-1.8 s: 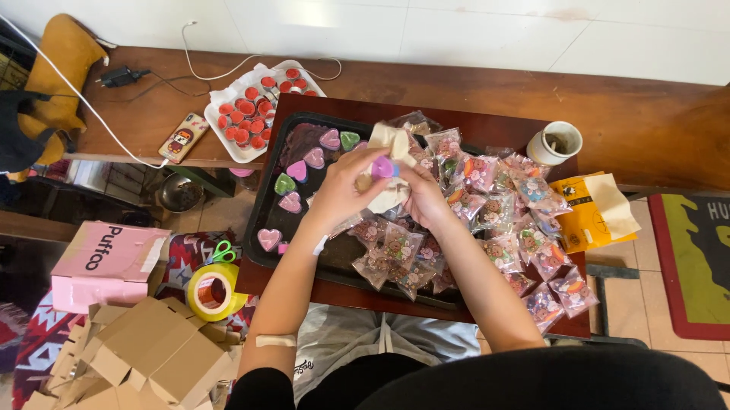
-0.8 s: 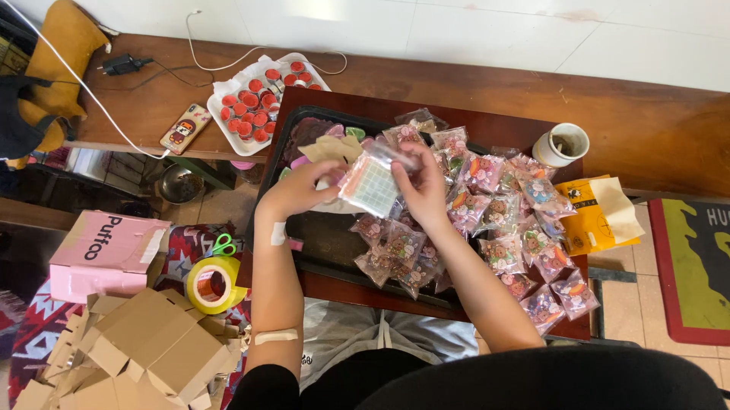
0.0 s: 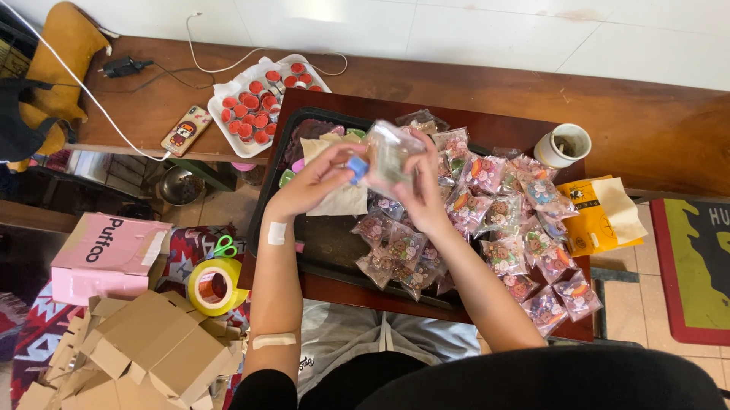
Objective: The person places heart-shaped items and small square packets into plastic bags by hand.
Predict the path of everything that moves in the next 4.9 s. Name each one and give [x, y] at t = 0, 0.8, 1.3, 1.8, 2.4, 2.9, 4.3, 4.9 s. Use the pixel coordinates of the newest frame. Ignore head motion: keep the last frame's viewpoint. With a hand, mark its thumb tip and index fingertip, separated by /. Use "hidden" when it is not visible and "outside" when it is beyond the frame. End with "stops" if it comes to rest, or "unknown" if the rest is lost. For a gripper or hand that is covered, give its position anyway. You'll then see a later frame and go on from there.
purple heart candle with blue base: [356, 169] [325, 152] [362, 186] [367, 193] [362, 199] [349, 149] [379, 155] [378, 151]
stack of printed plastic bags: [389, 157] [336, 185] [339, 203] [342, 206] [337, 209] [355, 211] stops
green checked plastic bag: hidden [371, 175] [384, 173] [388, 173] [406, 157] [408, 150] stops
left hand: [351, 177]/[364, 150] [316, 144]/[335, 134] [360, 177]/[362, 181] [369, 181]/[365, 192] [361, 190]/[358, 196] [362, 165]/[348, 129] [384, 173]/[378, 141] [379, 168]/[377, 140]
right hand: [396, 174]/[408, 164] [388, 175]/[389, 176] [405, 164]/[402, 167] [410, 163]/[408, 169] [435, 155]/[430, 155] [421, 158]/[433, 152] [404, 164]/[405, 147] [408, 165]/[411, 150]

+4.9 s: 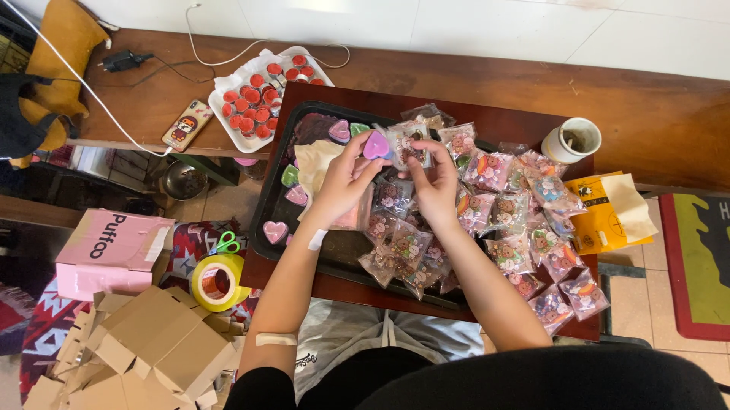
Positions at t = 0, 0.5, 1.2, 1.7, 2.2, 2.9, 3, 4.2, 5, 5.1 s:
purple heart candle with blue base: [378, 146] [380, 153] [385, 156] [387, 159] [388, 154] [389, 154] [394, 156] [383, 165] [384, 151] [385, 150]
green checked plastic bag: [408, 145] [405, 145] [402, 140] [405, 141] [404, 141] [404, 144] [405, 145] [390, 161] [388, 148] [389, 146]
left hand: [379, 163]/[377, 134] [383, 170]/[376, 140] [383, 170]/[384, 134] [384, 176]/[385, 144] [383, 166]/[385, 139] [388, 170]/[392, 145] [395, 175]/[393, 140] [394, 172]/[394, 145] [387, 167]/[383, 138] [387, 169]/[382, 136]
right hand: [409, 160]/[412, 144] [408, 160]/[412, 150] [401, 162]/[403, 157] [397, 169]/[402, 165] [396, 171]/[397, 164] [403, 165]/[408, 161] [409, 162]/[415, 159] [403, 167]/[411, 166] [396, 168]/[399, 152] [397, 166]/[397, 146]

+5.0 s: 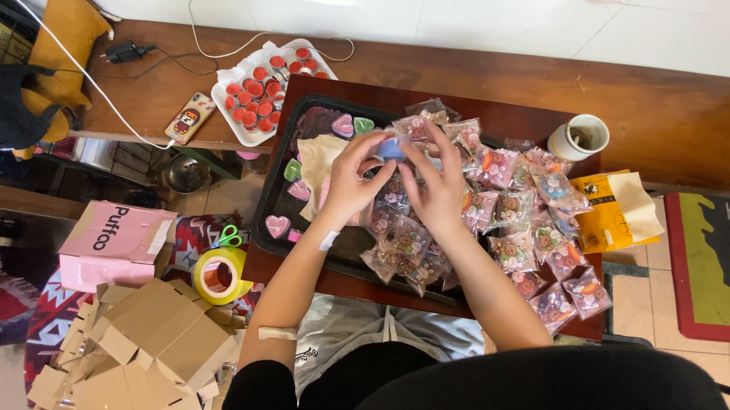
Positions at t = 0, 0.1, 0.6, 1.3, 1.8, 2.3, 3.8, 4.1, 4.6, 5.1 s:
green checked plastic bag: [395, 145] [396, 143] [395, 149] [395, 151] [397, 147] [394, 148] [393, 180] [393, 179] [393, 172] [394, 165]
left hand: [393, 164]/[389, 135] [393, 167]/[388, 133] [391, 167]/[393, 137] [392, 169]/[394, 139] [395, 172]/[397, 139] [387, 164]/[387, 136] [379, 161]/[386, 159] [376, 163]/[379, 166] [381, 167]/[375, 125] [374, 158]/[372, 137]
right hand: [402, 165]/[406, 150] [403, 164]/[404, 143] [405, 161]/[409, 148] [401, 167]/[408, 154] [399, 167]/[407, 157] [409, 161]/[426, 144] [415, 166]/[415, 162] [424, 168]/[412, 167] [410, 167]/[416, 146] [412, 165]/[422, 157]

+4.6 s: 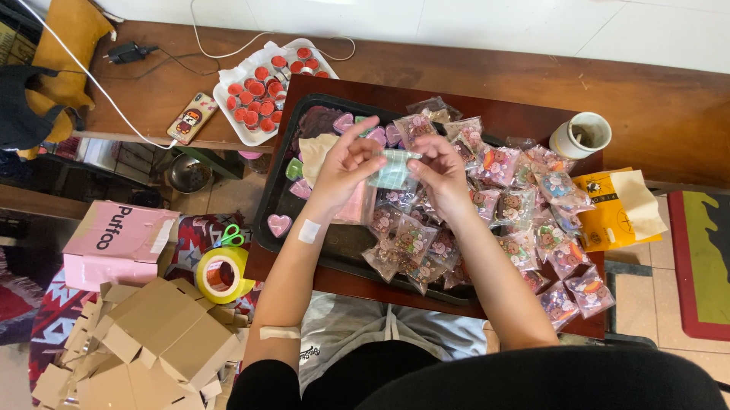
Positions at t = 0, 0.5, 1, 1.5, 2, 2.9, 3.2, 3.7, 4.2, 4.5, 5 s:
beige tissue: [316, 155] [316, 155] [316, 155] [316, 155] [348, 162] [374, 148] [374, 150] [344, 148] [345, 166] stops
stack of printed plastic bags: [354, 205] [354, 205] [354, 205] [354, 205] [354, 205] [354, 205] [354, 205] [354, 205] [354, 205] [354, 205] [339, 228]
green checked plastic bag: [394, 170] [395, 162] [439, 173] hidden hidden hidden hidden hidden hidden hidden hidden
lilac heart candle: [378, 136] [378, 136] [378, 136] [378, 136] [377, 139] hidden hidden [370, 168] [367, 179] [355, 197] [365, 183]
left hand: [382, 165]/[376, 122] [375, 156]/[373, 134] [350, 157]/[343, 147] [324, 163]/[323, 150] [335, 144]/[330, 139] [369, 163]/[365, 153] [364, 165]/[368, 146] [327, 136]/[329, 129] [342, 165]/[334, 159] [340, 163]/[331, 162] [345, 166]/[338, 165]
right hand: [411, 164]/[417, 143] [413, 162]/[423, 154] [447, 164]/[443, 165] [397, 173]/[400, 168] [378, 141]/[375, 117] [377, 175]/[381, 149] [374, 177]/[380, 152] [371, 178]/[374, 160] [364, 191]/[363, 167] [356, 196]/[355, 188] [348, 229]/[346, 216]

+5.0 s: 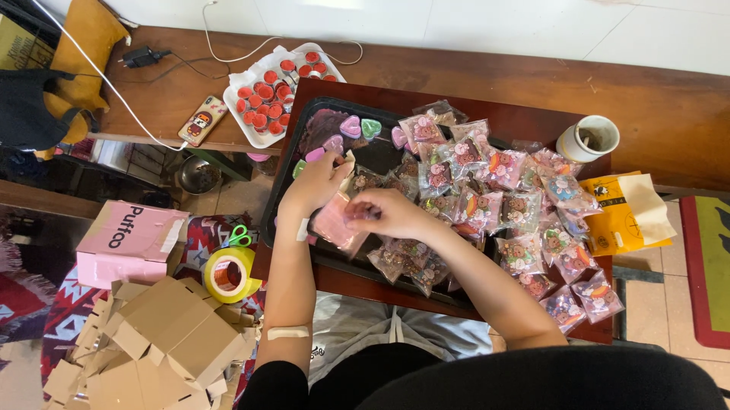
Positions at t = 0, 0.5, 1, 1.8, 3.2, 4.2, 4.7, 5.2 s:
beige tissue: [346, 170] [342, 171] [306, 185] stops
stack of printed plastic bags: [339, 223] [365, 194] [375, 190] [374, 197] [366, 219] stops
lilac heart candle: [367, 182] [377, 169] [386, 155] [399, 148] [383, 156] [420, 163] [413, 165] [427, 173]
pink checked plastic bag: hidden hidden hidden hidden [325, 150] [380, 166] [392, 167] [381, 159]
left hand: [349, 166]/[341, 165] [341, 150]/[341, 147] [356, 170]/[353, 165] [368, 168]/[371, 166] [315, 124]/[323, 124] [377, 171]/[372, 160] [378, 176]/[378, 165] [376, 167]/[370, 161]
right hand: [350, 228]/[349, 215] [367, 180]/[369, 172] [392, 156]/[388, 150] [407, 146]/[404, 138] [387, 161]/[397, 142] [413, 174]/[430, 146] [418, 171]/[436, 153] [436, 172]/[445, 161]

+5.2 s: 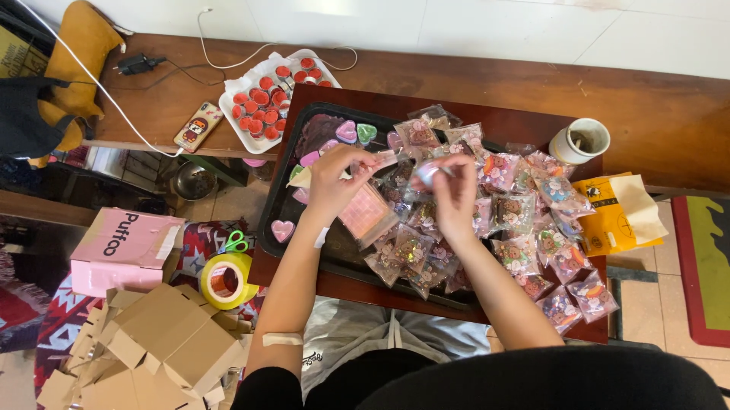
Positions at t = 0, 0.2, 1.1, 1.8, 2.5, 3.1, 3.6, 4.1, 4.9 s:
lilac heart candle: [425, 174] [409, 177] [419, 168] [405, 177] [402, 176] hidden hidden hidden hidden
pink checked plastic bag: [380, 161] [386, 161] [389, 178] [383, 180] [381, 177] [378, 177] [376, 174] [393, 190] [400, 194]
left hand: [375, 168]/[369, 163] [379, 171]/[369, 164] [387, 185]/[381, 179] [390, 186]/[381, 175] [393, 189]/[392, 166] [394, 189]/[393, 163] [389, 182]/[382, 159] [387, 181]/[379, 178] [384, 180]/[389, 176]
right hand: [434, 173]/[442, 162] [418, 177]/[424, 167] [430, 169]/[431, 167] [416, 179]/[416, 172] [415, 183]/[414, 172] [403, 191]/[401, 176] [406, 185]/[418, 180] [415, 181]/[426, 170] [420, 183]/[419, 185]

